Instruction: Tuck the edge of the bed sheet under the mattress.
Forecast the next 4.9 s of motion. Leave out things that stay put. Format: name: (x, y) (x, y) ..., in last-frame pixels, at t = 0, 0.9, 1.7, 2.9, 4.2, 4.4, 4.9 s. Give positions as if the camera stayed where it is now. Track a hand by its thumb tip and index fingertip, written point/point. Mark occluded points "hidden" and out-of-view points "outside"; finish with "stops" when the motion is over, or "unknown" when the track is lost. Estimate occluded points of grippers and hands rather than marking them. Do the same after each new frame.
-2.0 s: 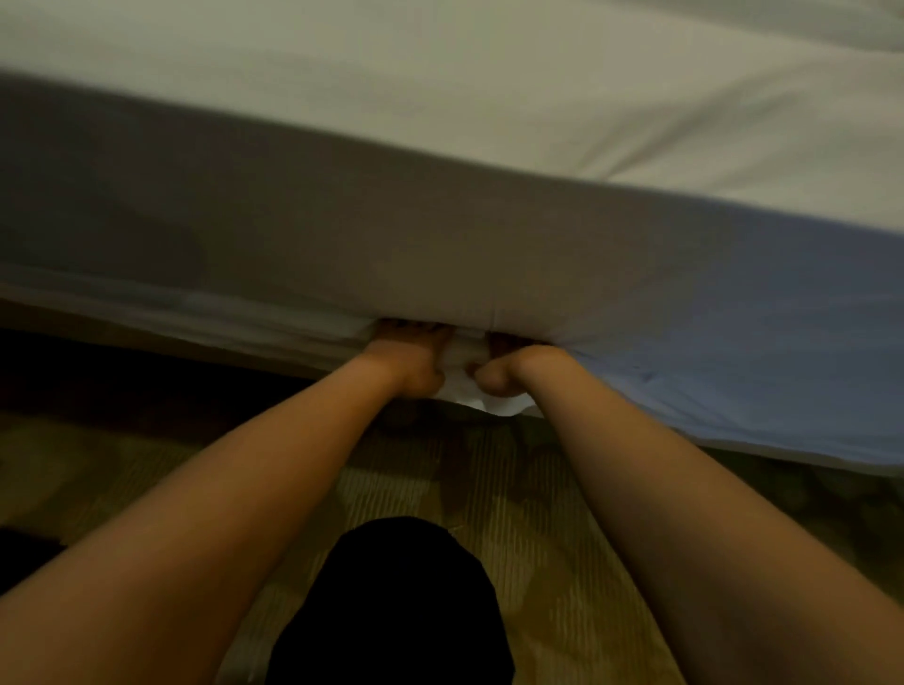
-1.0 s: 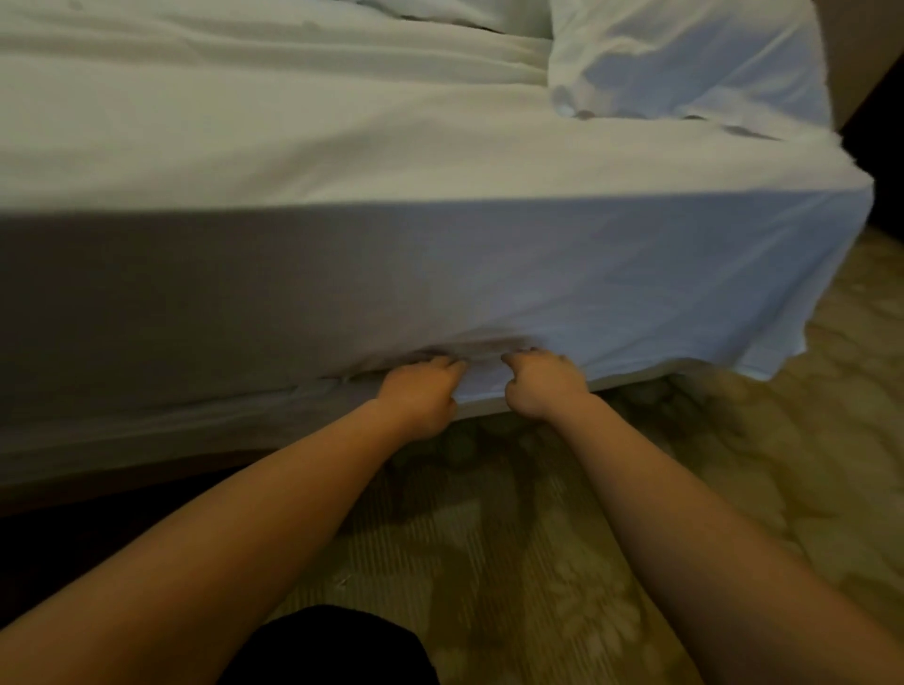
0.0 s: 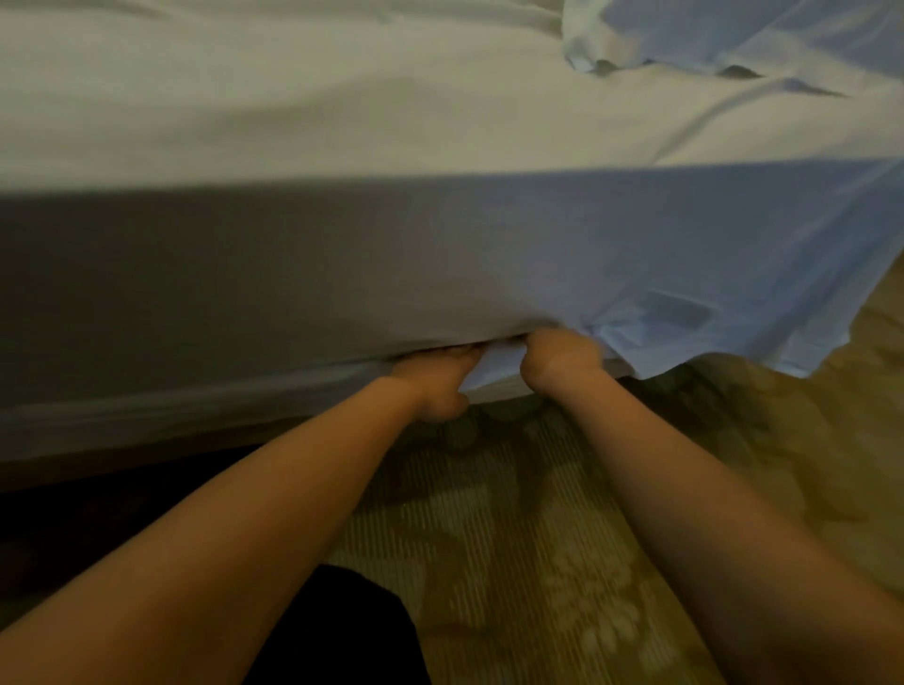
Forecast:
white bed sheet: (438, 219) outside outside outside outside outside outside
left hand: (467, 395)/(483, 333) outside outside outside outside outside outside
right hand: (539, 361)/(538, 353) outside/(1, 408) outside outside outside outside outside

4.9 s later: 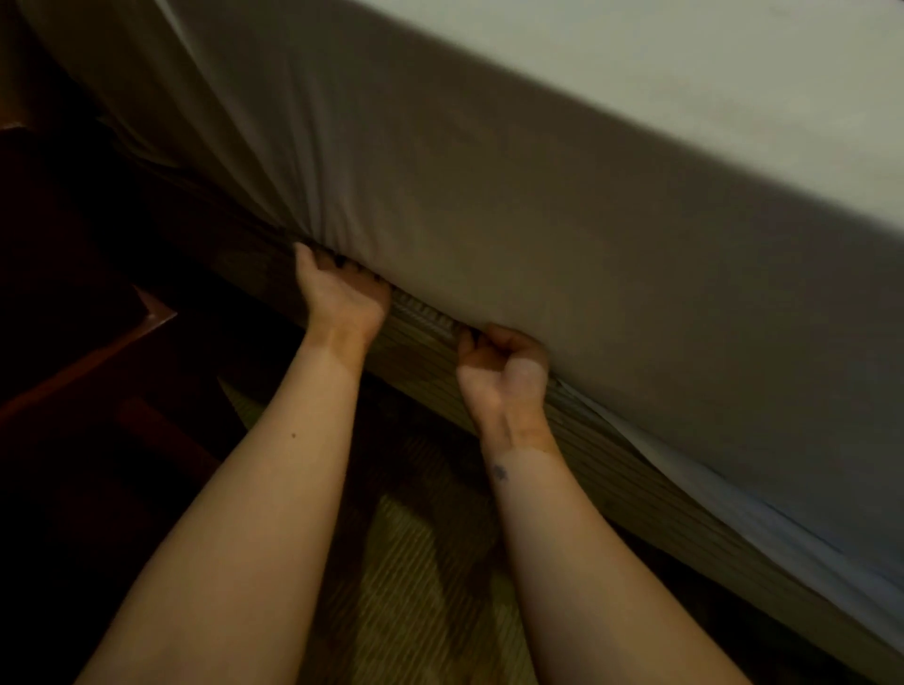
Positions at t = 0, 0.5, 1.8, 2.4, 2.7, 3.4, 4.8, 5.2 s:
white bed sheet: (523, 198) (538, 209) outside outside outside outside outside outside
left hand: (311, 237)/(345, 222) (387, 271)/(401, 267) (736, 437)/(752, 435) (715, 428)/(760, 419) (875, 521)/outside outside unknown
right hand: (487, 326)/(506, 298) (482, 333)/(481, 303) outside/(890, 550) outside outside outside unknown

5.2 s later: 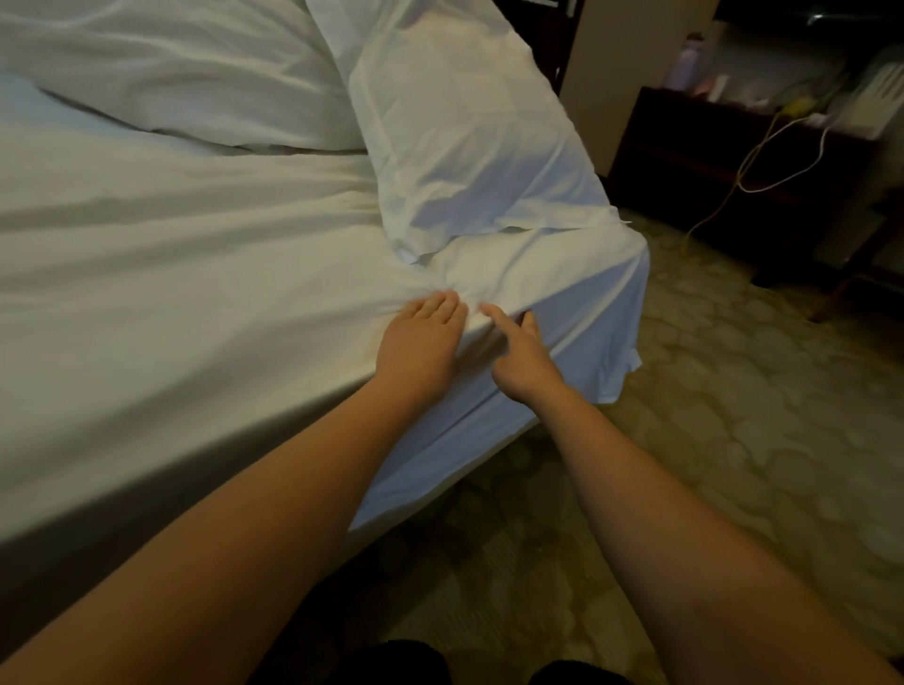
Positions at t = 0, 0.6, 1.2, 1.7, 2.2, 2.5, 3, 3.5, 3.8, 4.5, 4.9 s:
white bed sheet: (282, 311) (426, 314) (491, 302) (482, 304) (497, 307) (527, 308) (539, 306) (524, 305) (518, 312) (457, 335) (463, 327)
left hand: (457, 345)/(464, 292) (550, 309)/(546, 243) (585, 299)/(555, 228) (577, 303)/(552, 231) (579, 300)/(567, 227) (607, 299)/(619, 260) (613, 328)/(617, 296) (607, 337)/(617, 302) (609, 358)/(608, 326) (554, 418)/(535, 384) (537, 412)/(513, 392)
right hand: (509, 363)/(482, 304) (574, 298)/(552, 277) (599, 295)/(590, 266) (606, 291)/(592, 253) (600, 296)/(598, 240) (604, 303)/(619, 232) (620, 305)/(647, 257) (635, 301)/(629, 310) (621, 315)/(623, 336) (547, 366)/(528, 365) (563, 343)/(532, 340)

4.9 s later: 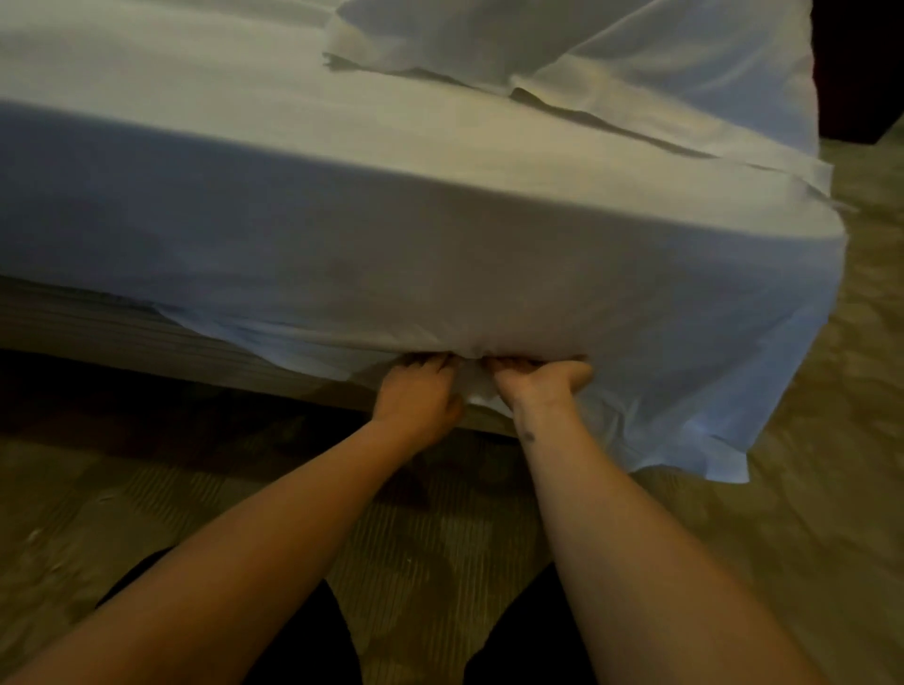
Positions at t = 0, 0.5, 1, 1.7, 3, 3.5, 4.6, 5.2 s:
white bed sheet: (424, 226) (430, 228) (364, 217) (355, 229) (388, 216) (450, 221) (510, 232) (488, 227)
left hand: (460, 393)/(456, 353) (472, 400)/(467, 348) (357, 370)/(362, 347) (371, 326)/(363, 326) (402, 403)/(406, 339) (528, 406)/(555, 375) (586, 434)/(614, 374) (547, 422)/(548, 362)
right hand: (572, 341)/(541, 316) (585, 340)/(533, 325) (465, 329)/(443, 324) (460, 314)/(423, 296) (405, 401)/(419, 346) (584, 380)/(576, 371) (626, 407)/(633, 384) (561, 393)/(566, 384)

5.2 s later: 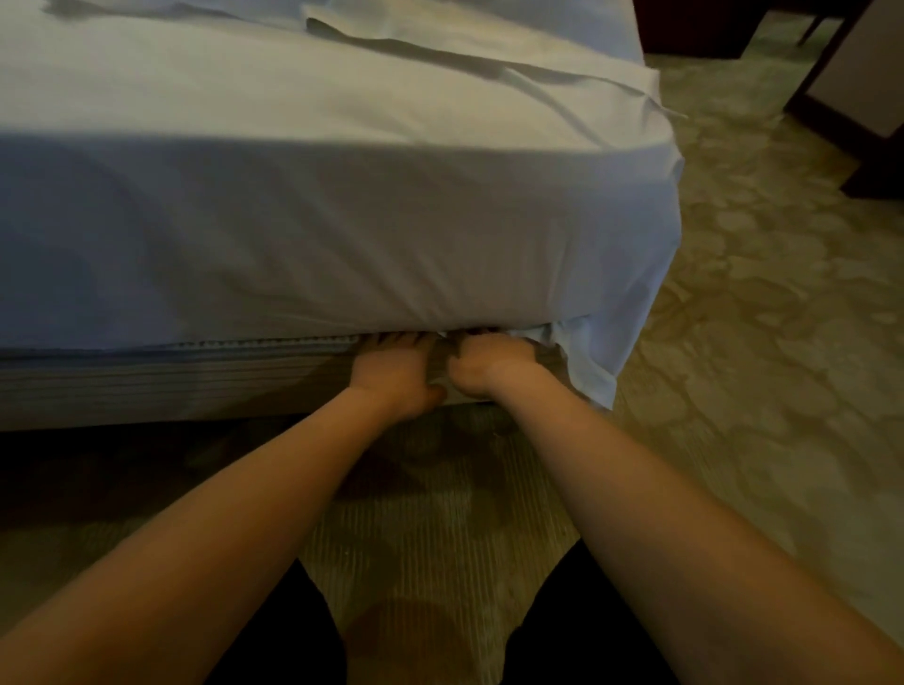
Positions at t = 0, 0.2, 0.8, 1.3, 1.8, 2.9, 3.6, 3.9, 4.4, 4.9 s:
white bed sheet: (339, 191) (356, 189) (361, 197) (413, 198) (424, 205) (408, 206) (385, 203) (379, 200) stops
left hand: (446, 386)/(438, 324) (458, 375)/(443, 326) (511, 400)/(512, 325) (563, 376)/(558, 312) (597, 371)/(576, 327) (570, 395)/(570, 344) (517, 375)/(499, 381) (544, 408)/(529, 410) (530, 360)/(513, 364) (509, 345)/(518, 338)
right hand: (454, 354)/(462, 342) (450, 341)/(448, 332) (519, 354)/(524, 320) (562, 325)/(560, 303) (619, 300)/(637, 303) (566, 371)/(561, 374) (561, 314)/(578, 335) (591, 351)/(587, 346) (567, 359)/(563, 350) (551, 356)/(534, 334)

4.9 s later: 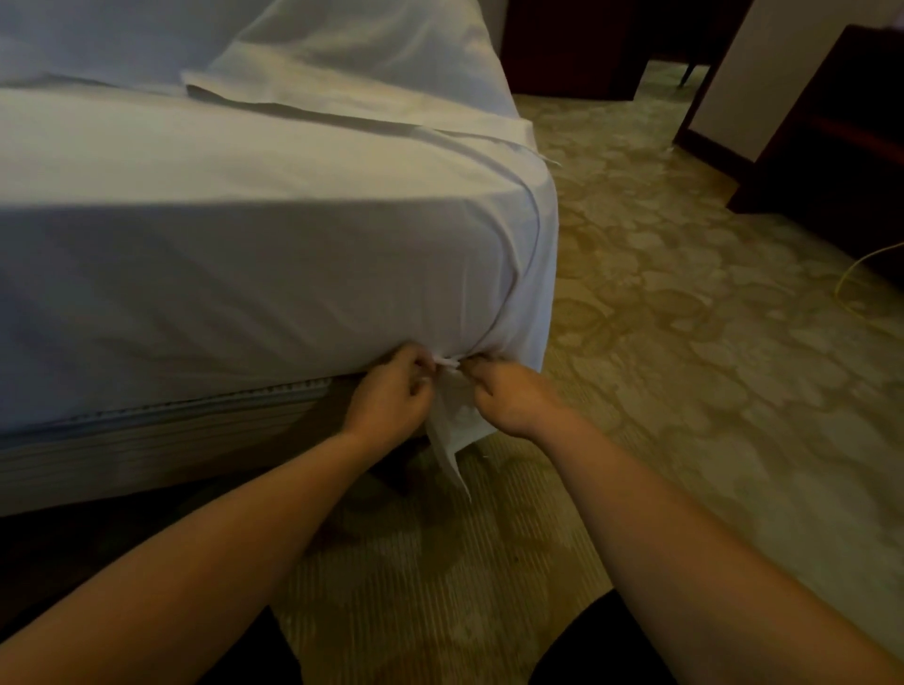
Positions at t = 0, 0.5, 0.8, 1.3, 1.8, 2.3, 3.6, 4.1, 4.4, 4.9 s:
white bed sheet: (282, 247) (307, 235) (333, 232) (302, 235) (301, 231) (297, 233) (319, 230) stops
left hand: (431, 378)/(439, 370) (455, 398)/(452, 354) (472, 385)/(457, 329) (443, 412)/(461, 348) (456, 409)/(463, 380) (431, 357)/(437, 390) (453, 380)/(439, 344) (463, 402)/(458, 343) (450, 401)/(465, 345) (465, 393)/(461, 342)
right hand: (474, 384)/(458, 364) (463, 367)/(464, 349) (461, 343)/(466, 324) (484, 363)/(472, 361) (496, 387)/(486, 380) (483, 364)/(489, 379) (469, 374)/(447, 350) (481, 351)/(473, 361) (508, 341)/(500, 342) (483, 374)/(481, 361)

